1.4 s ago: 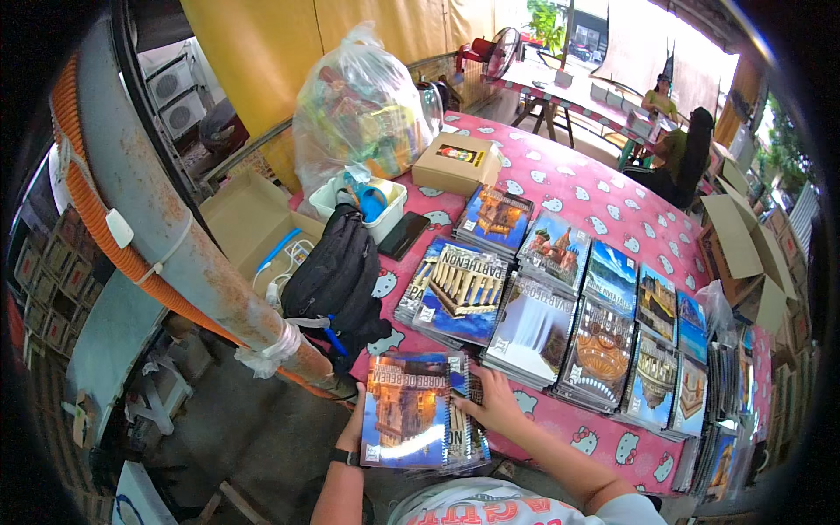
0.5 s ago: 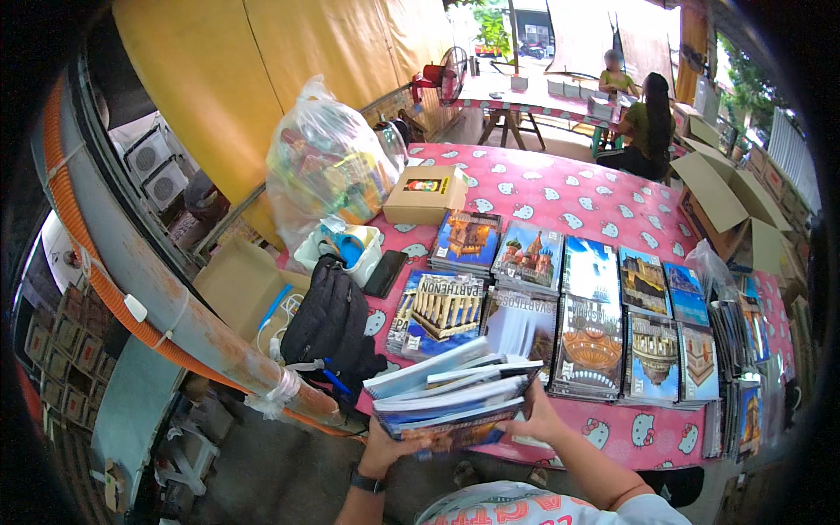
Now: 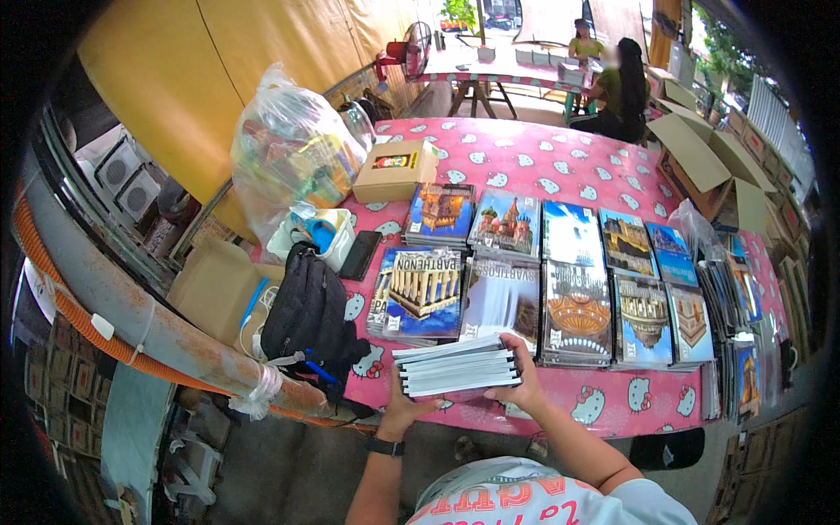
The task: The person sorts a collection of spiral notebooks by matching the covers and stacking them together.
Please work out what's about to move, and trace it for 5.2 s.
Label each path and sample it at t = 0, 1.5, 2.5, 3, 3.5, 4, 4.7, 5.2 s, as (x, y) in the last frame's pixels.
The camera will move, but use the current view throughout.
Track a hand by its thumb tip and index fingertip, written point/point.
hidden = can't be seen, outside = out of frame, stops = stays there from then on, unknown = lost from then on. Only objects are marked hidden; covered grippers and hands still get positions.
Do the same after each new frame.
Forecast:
stack of spiral notebooks with orange tower cover: (457, 367) (725, 411) (758, 377) stops
Arc de Triomphe notebook: (690, 324) (690, 324) (688, 325) (627, 392) (568, 424) (517, 450) hidden hidden
blue coastal cover notebook: (671, 253) (671, 253) (671, 253) (671, 253) (671, 256) (551, 416) hidden hidden
domed building notebook: (642, 320) (642, 320) (642, 320) (642, 320) (642, 320) (642, 320) (535, 430) (510, 427)
golden castle notebook: (626, 243) (626, 243) (626, 243) (626, 243) (626, 243) (626, 243) (626, 243) (600, 256)
left hand: (441, 402)/(412, 358) (703, 412)/(699, 404) (671, 396)/(667, 398) (618, 379)/(622, 379) (552, 429)/(550, 416) (514, 397)/(521, 399) (515, 420)/(510, 407) (459, 411)/(462, 408)
right hand: (483, 398)/(499, 339) (743, 406)/(744, 399) (686, 368)/(702, 335) (670, 383)/(665, 363) (653, 275)/(659, 271) (621, 378)/(625, 333) (607, 304)/(610, 284) (608, 289)/(603, 268)

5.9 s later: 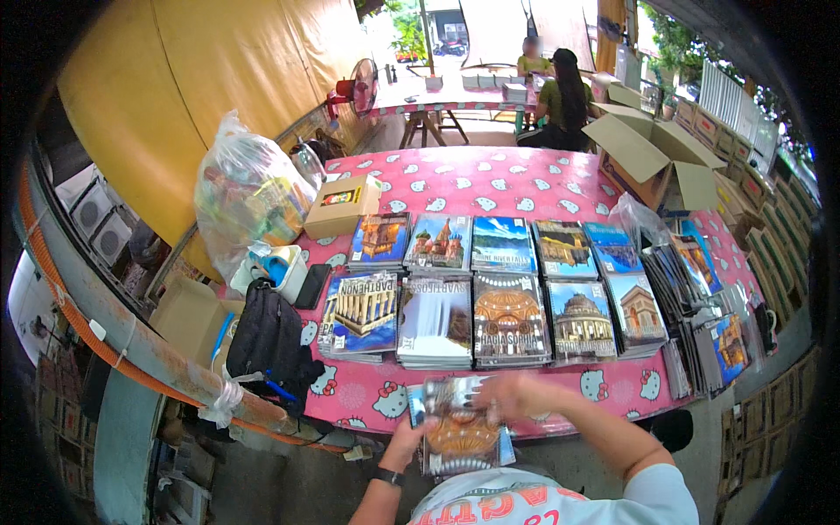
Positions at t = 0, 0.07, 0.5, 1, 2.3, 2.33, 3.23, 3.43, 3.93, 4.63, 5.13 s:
Hagia Sophia notebook: (461, 427) (461, 424) (441, 433) (447, 430) hidden hidden hidden hidden hidden hidden hidden
Rhine River Falls notebook: (503, 245) (503, 245) (500, 247) (510, 242) (360, 411) (355, 414) hidden hidden hidden hidden hidden
Svartifoss waterfall notebook: (436, 318) (436, 318) (436, 318) (436, 318) (408, 428) (403, 430) hidden hidden hidden hidden hidden
St. Basil's Cathedral notebook: (440, 243) (440, 243) (440, 243) (440, 243) (436, 234) (427, 233) (340, 407) stops
Parthenon notebook: (361, 312) (361, 312) (361, 312) (361, 312) (361, 312) (361, 312) (387, 418) (391, 418) stops
Torre de Belem notebook: (381, 239) (381, 239) (381, 239) (381, 239) (381, 239) (381, 239) (381, 239) (381, 239) (376, 238) (329, 207) (318, 212)
left hand: (427, 419)/(428, 409) (438, 427)/(431, 412) (418, 438)/(402, 429) (409, 433)/(401, 422) (374, 436)/(366, 431) (370, 435)/(364, 431) (358, 420)/(361, 415) (361, 425)/(360, 419) (361, 421)/(360, 414) stops
right hand: (495, 393)/(485, 377) (495, 343)/(488, 327) (497, 260)/(496, 256) (513, 257)/(511, 255) (445, 263)/(442, 258) (442, 261)/(438, 257) (385, 307)/(380, 293) (396, 260)/(394, 251) (398, 261)/(397, 259) (376, 194)/(371, 183) (372, 192)/(368, 180)

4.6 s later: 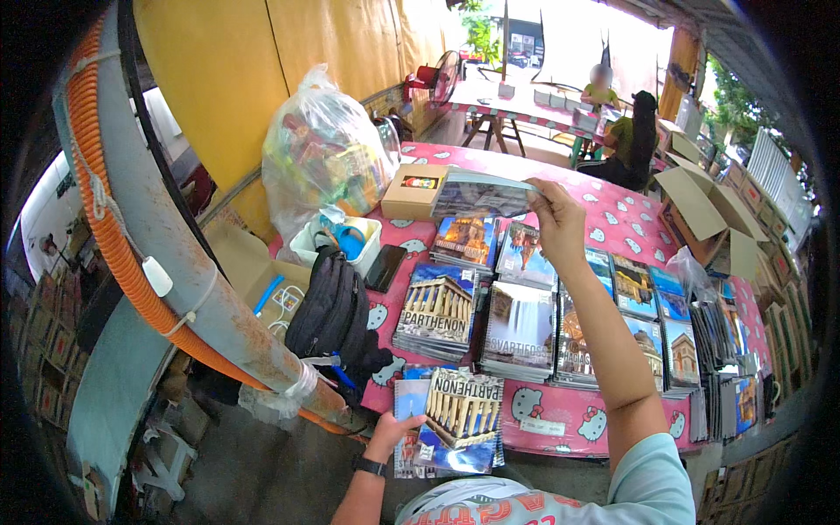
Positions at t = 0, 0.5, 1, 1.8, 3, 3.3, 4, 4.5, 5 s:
Parthenon notebook: (461, 420) (460, 420) (461, 419) (475, 391) hidden hidden hidden hidden hidden
Torre de Belem notebook: (484, 196) (492, 198) (494, 200) (437, 432) (461, 435) (471, 435) (508, 439) (517, 442) (516, 439)
left hand: (422, 418)/(419, 412) (422, 416)/(419, 411) (423, 417)/(420, 410) (399, 404)/(414, 406) (442, 439)/(439, 437) (452, 442)/(451, 438) (486, 442)/(476, 426) (497, 442)/(482, 429) (478, 433)/(472, 423)
right hand: (530, 197)/(527, 184) (546, 197)/(544, 184) (551, 197)/(548, 184) (492, 397)/(491, 381) (498, 433)/(513, 417) (510, 438)/(515, 427) (530, 445)/(535, 434) (540, 446)/(543, 437) (538, 445)/(541, 436)

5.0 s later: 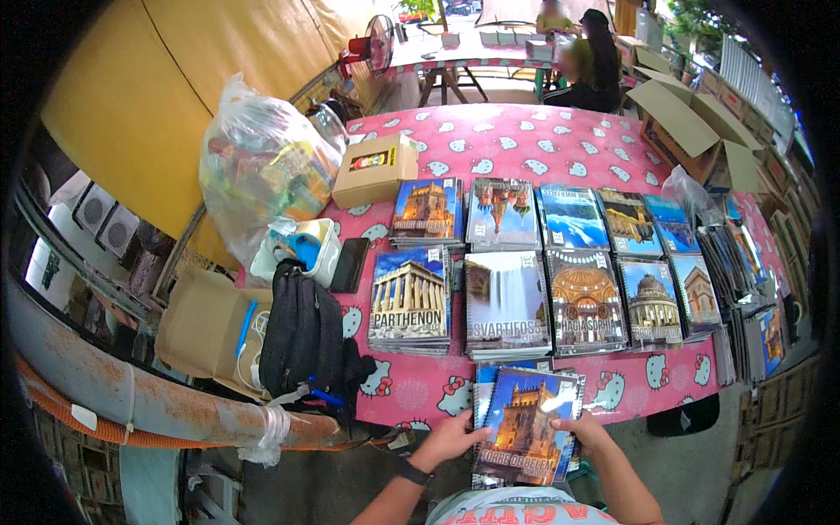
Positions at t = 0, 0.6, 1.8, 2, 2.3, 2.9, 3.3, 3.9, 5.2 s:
Torre de Belem notebook: (524, 427) (531, 412) (529, 412) (528, 413) (529, 414) (523, 415) (523, 438) (544, 391) (775, 328)
Torre de Belem notebook: (427, 209) (427, 209) (381, 212) (373, 164) (427, 191) (422, 209) (434, 209) stops
left hand: (482, 426)/(476, 412) (384, 209)/(396, 223) (371, 209)/(368, 211) (349, 167)/(342, 163) (416, 147)/(423, 142) (458, 194)/(440, 185) (454, 433)/(446, 429) (504, 417)/(489, 346) (771, 329)/(754, 316)
right hand: (551, 425)/(554, 411) (555, 430)/(556, 415) (555, 431)/(554, 419) (554, 431)/(552, 417) (554, 431)/(554, 417) (546, 434)/(547, 414) (538, 455)/(546, 421) (560, 422)/(581, 365) (783, 311)/(783, 310)

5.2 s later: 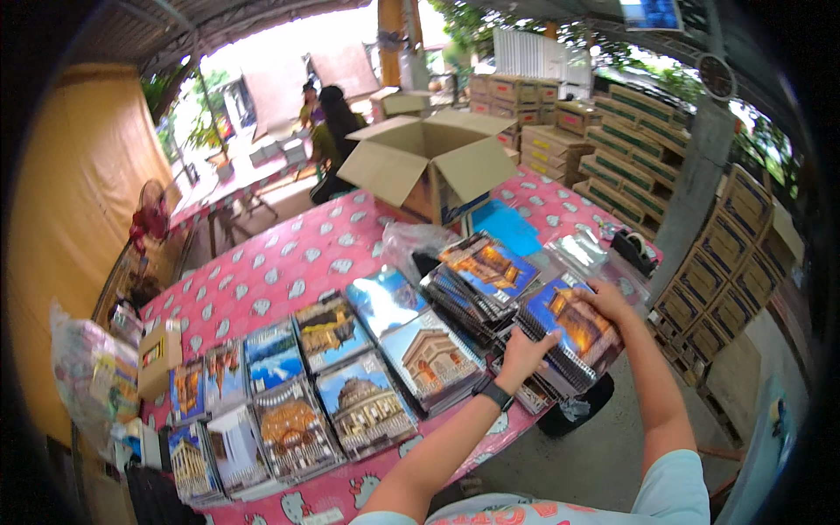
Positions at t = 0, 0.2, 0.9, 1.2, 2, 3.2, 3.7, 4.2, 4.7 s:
Arc de Triomphe notebook: (430, 357) (430, 357) (406, 444) (379, 498) hidden hidden hidden hidden hidden
blue coastal cover notebook: (386, 299) (386, 299) (386, 299) (386, 298) (356, 521) hidden hidden hidden hidden
domed building notebook: (364, 400) (364, 400) (364, 400) (364, 400) (366, 403) outside hidden hidden hidden
golden castle notebook: (331, 332) (331, 332) (331, 332) (331, 332) (331, 332) (282, 441) hidden hidden hidden
Hagia Sophia notebook: (294, 430) (294, 430) (294, 430) (294, 430) (294, 430) hidden outside outside outside
Rhine River Falls notebook: (274, 356) (274, 356) (274, 356) (274, 356) (274, 356) (274, 356) (274, 356) (247, 355) (265, 515)
left hand: (562, 332)/(535, 326) (543, 343)/(515, 331) (398, 462)/(396, 449) (375, 516)/(370, 503) outside/(338, 519) outside outside outside outside
right hand: (586, 286)/(594, 278) (581, 280)/(590, 271) (419, 409)/(398, 402) (383, 338)/(379, 309) (383, 452)/(355, 434) (285, 438)/(280, 426) (312, 516)/(299, 508) (260, 388)/(261, 382) (271, 451)/(270, 435)

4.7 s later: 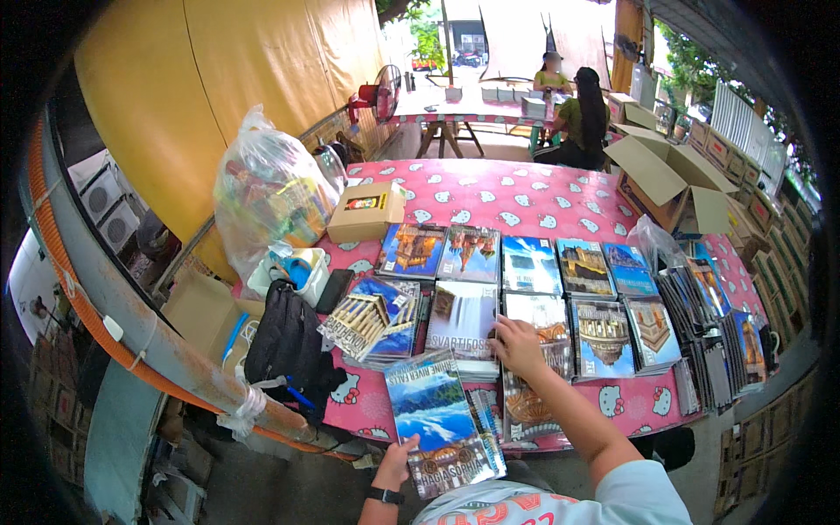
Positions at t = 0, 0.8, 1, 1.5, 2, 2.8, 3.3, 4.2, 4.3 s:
Torre de Belem notebook: (411, 249) (411, 249) (411, 249) (411, 249) (411, 249) (422, 244) (409, 447) (675, 388) (688, 382)
Rhine River Falls notebook: (430, 402) (460, 432) (465, 436) (501, 436) hidden hidden hidden hidden hidden
Svartifoss waterfall notebook: (462, 319) (467, 326) (466, 324) (443, 440) (404, 448) hidden hidden hidden hidden
St. Basil's Cathedral notebook: (470, 255) (470, 255) (470, 255) (470, 255) (438, 386) hidden hidden hidden hidden
Parthenon notebook: (369, 319) (369, 319) (369, 319) (369, 319) (369, 319) (421, 446) hidden hidden hidden
left hand: (418, 435)/(421, 435) (428, 443)/(422, 438) (431, 443)/(419, 440) (415, 439)/(418, 438) (375, 434)/(401, 435) (395, 440)/(403, 442) (376, 438)/(398, 435) (659, 384)/(649, 355) (672, 368)/(663, 345)
right hand: (499, 342)/(504, 328) (476, 368)/(468, 344) (476, 380)/(467, 350) (463, 334)/(459, 319) (442, 358)/(439, 349) (436, 272)/(428, 259) (455, 407)/(463, 393) (690, 390)/(689, 368) (703, 382)/(700, 363)

